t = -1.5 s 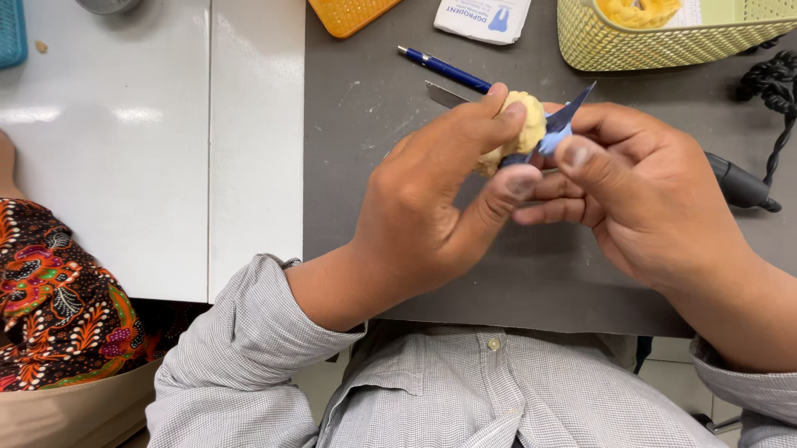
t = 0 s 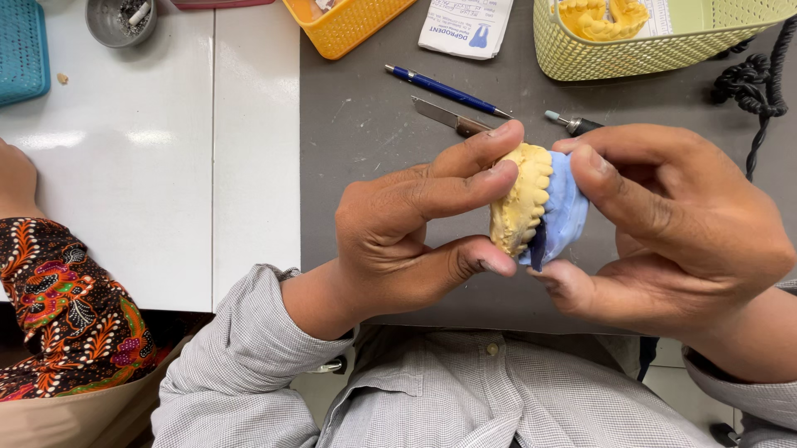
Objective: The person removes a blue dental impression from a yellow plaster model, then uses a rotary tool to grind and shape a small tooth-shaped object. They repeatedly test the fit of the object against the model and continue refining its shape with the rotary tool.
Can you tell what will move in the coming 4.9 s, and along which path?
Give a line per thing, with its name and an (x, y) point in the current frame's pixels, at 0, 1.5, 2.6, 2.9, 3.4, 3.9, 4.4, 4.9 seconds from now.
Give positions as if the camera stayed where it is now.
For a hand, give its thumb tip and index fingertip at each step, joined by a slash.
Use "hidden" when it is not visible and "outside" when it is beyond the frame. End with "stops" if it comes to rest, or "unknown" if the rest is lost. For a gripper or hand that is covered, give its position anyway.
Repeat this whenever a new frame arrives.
yellow plaster dental model: (521, 199) (516, 203) (510, 196) (509, 197) (499, 193) (486, 156) (477, 157) (474, 156)
blue dental impression: (563, 205) (559, 211) (555, 216) (554, 216) (546, 192) (530, 159) (515, 166) (512, 168)
dark blue and red articulating paper: (538, 244) (536, 251) (534, 259) (527, 248) (524, 222) (522, 185) (502, 192) (497, 189)
left hand: (506, 270)/(507, 177) (510, 276)/(513, 192) (522, 276)/(528, 234) (518, 264)/(527, 201) (505, 249)/(488, 133) (489, 213)/(478, 124) (478, 208)/(469, 126) (473, 205)/(464, 130)
right hand: (536, 271)/(582, 160) (537, 268)/(582, 161) (538, 272)/(567, 160) (536, 262)/(562, 159) (530, 246)/(562, 142) (522, 225)/(541, 118) (513, 220)/(518, 128) (510, 234)/(509, 128)

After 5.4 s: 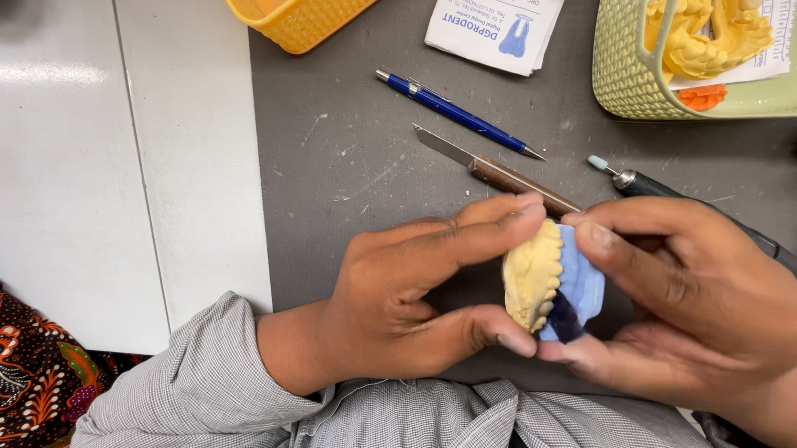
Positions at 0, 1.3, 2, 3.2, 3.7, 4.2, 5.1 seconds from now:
yellow plaster dental model: (532, 274) (501, 286) (496, 289) (364, 172) stops
blue dental impression: (578, 279) hidden hidden (544, 199) stops
dark blue and red articulating paper: (563, 317) hidden hidden hidden hidden (500, 261) (500, 261)
small tooth-shaped crown: hidden (518, 276) (529, 292) (573, 359) (558, 322) (501, 208) (461, 181)
left hand: (524, 347)/(524, 227) (474, 247)/(541, 234) (525, 276)/(540, 262) (539, 378)/(556, 348) (529, 320)/(537, 306) (474, 216)/(487, 220) (448, 204)/(460, 204)
right hand: (548, 360)/(575, 234) (528, 334)/(582, 292) (531, 316)/(581, 314) (571, 371)/(622, 371) (556, 358)/(600, 344) (746, 239)/outside (754, 269)/outside

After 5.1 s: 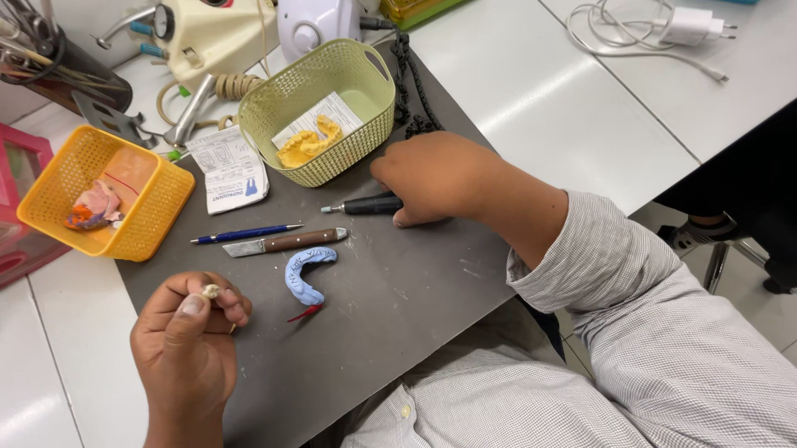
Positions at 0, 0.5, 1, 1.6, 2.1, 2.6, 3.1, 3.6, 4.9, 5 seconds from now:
small tooth-shaped crown: (210, 291) (206, 299) (195, 293) (245, 299) (284, 312) (269, 323) (292, 311) (389, 274) stops
pink plastic drawer organizer: (22, 205) (22, 205) (22, 205) (22, 205) (22, 205) (22, 205) (22, 205) (100, 199) outside outside
left hand: (198, 301)/(211, 299) (192, 308)/(208, 307) (181, 300)/(195, 306) (242, 305)/(243, 303) (265, 322)/(278, 319) (240, 338)/(259, 332) (255, 338)/(269, 314) (16, 183)/outside outside outside
right hand: (402, 226)/(398, 190) (399, 224)/(401, 188) (403, 222)/(396, 188) (391, 230)/(386, 191) (351, 231)/(345, 192) (266, 342)/(261, 298) (287, 322)/(289, 297) (390, 285)/(386, 253) outside outside

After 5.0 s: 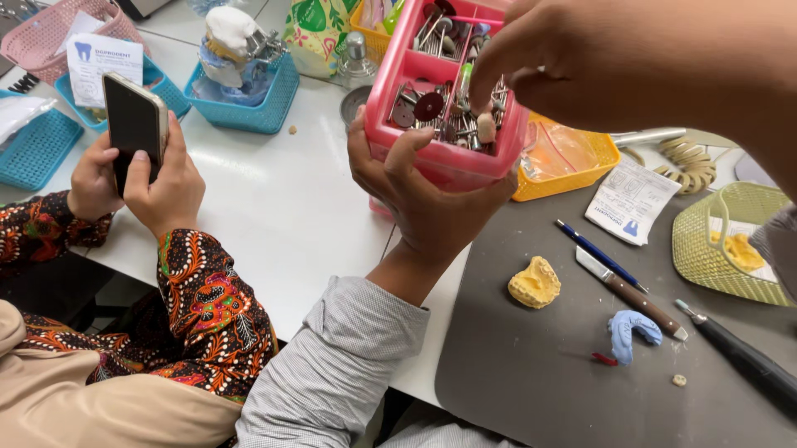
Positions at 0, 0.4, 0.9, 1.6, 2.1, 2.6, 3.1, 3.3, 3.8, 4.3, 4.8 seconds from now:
black rotary tool handpiece: (748, 361) (748, 361) (748, 361) (748, 361) (748, 361) (748, 361) (748, 361) (731, 416) (764, 385) outside (690, 384)
pink plastic drawer organizer: (448, 100) (454, 105) (444, 109) (442, 101) (487, 90) (520, 146) (577, 241) (577, 241) (577, 241) hidden hidden
bur with green cylindrical tip: (685, 307) (685, 307) (685, 307) (685, 307) (685, 307) (685, 307) (685, 307) (685, 307) (720, 276) (520, 410) (543, 385)
bur with green flared tip: hidden hidden hidden hidden outside outside (752, 425) (712, 411) (629, 384) stops
left hand: (511, 157)/(424, 132) (515, 164)/(430, 139) (505, 166)/(416, 143) (502, 162)/(411, 127) (534, 98)/(462, 60) unknown
right hand: (515, 100)/(487, 108) (510, 98)/(504, 91) (477, 122)/(487, 109) (759, 127)/(762, 118) outside outside (728, 440)/(750, 391) outside/(774, 425) (735, 421)/(788, 402) outside/(578, 432) (676, 429)/(694, 412)

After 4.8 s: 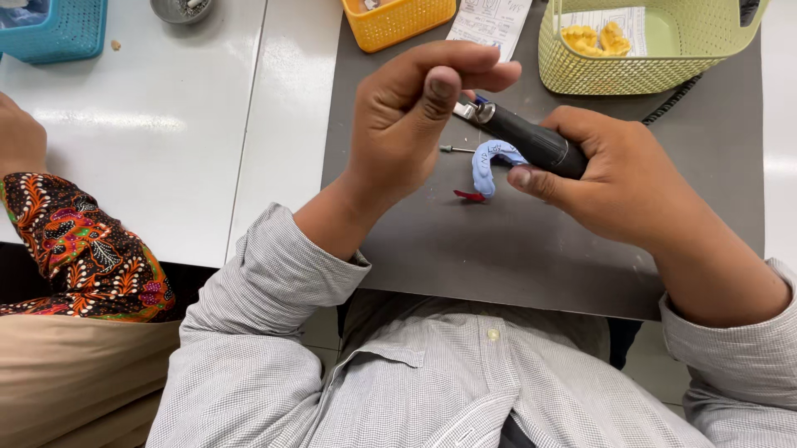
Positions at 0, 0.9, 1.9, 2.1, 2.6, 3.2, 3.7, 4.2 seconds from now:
black rotary tool handpiece: (538, 144) (617, 83) (590, 107) (592, 111) (569, 129) (600, 96) (664, 69) (669, 85)
bur with green cylindrical tip: (416, 192) (442, 133) stops
bur with green flared tip: (455, 149) (455, 149) (494, 74) (498, 78) (480, 102) (541, 48) hidden hidden
left hand: (452, 92)/(491, 71) (447, 123)/(442, 101) (472, 76)/(472, 61) (473, 81)/(473, 68) (481, 104)/(488, 83) (469, 91)/(471, 64) (495, 182)/(501, 152) (536, 208)/(533, 190)
right hand: (519, 184)/(541, 168) (582, 112)/(625, 75) (561, 129)/(613, 98) (557, 129)/(612, 98) (546, 146)/(581, 106) (614, 99)/(608, 107) (639, 88)/(636, 85) (625, 67)/(624, 99)

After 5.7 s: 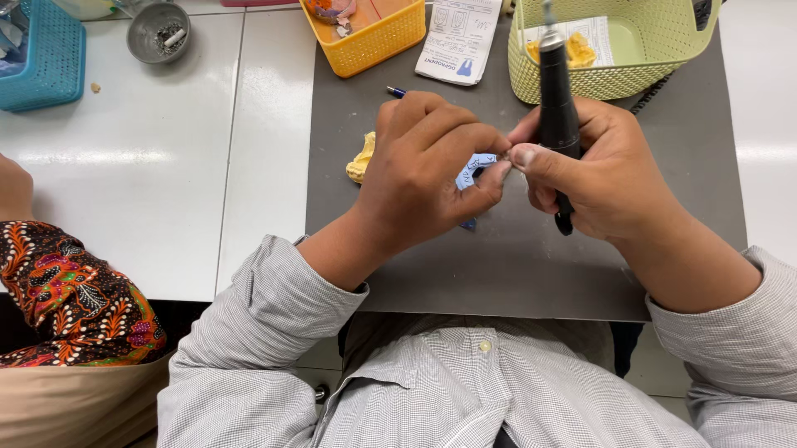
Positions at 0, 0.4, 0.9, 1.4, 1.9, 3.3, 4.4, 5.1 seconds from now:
small tooth-shaped crown: (507, 157) (517, 150) (499, 152) (489, 151) (501, 174) (500, 192) (510, 196) (509, 199)
black rotary tool handpiece: (559, 124) (579, 115) (567, 120) (754, 232) (668, 187) (695, 252) (658, 278) (653, 271)
bur with green flared tip: (548, 15) (555, 12) (563, 8) (587, 42) (611, 77) (618, 171) (531, 243) (528, 237)
left hand: (502, 165)/(496, 149) (508, 164)/(508, 138) (493, 172)/(487, 147) (483, 172)/(483, 156) (495, 200)/(484, 182) (492, 216)/(481, 203) (506, 220)/(492, 207) (502, 220)/(494, 210)
right hand: (520, 155)/(522, 143) (535, 140)/(549, 125) (575, 145)/(572, 103) (751, 181)/(707, 153) (636, 227)/(628, 144) (644, 219)/(613, 194) (593, 270)/(569, 250) (599, 262)/(590, 264)

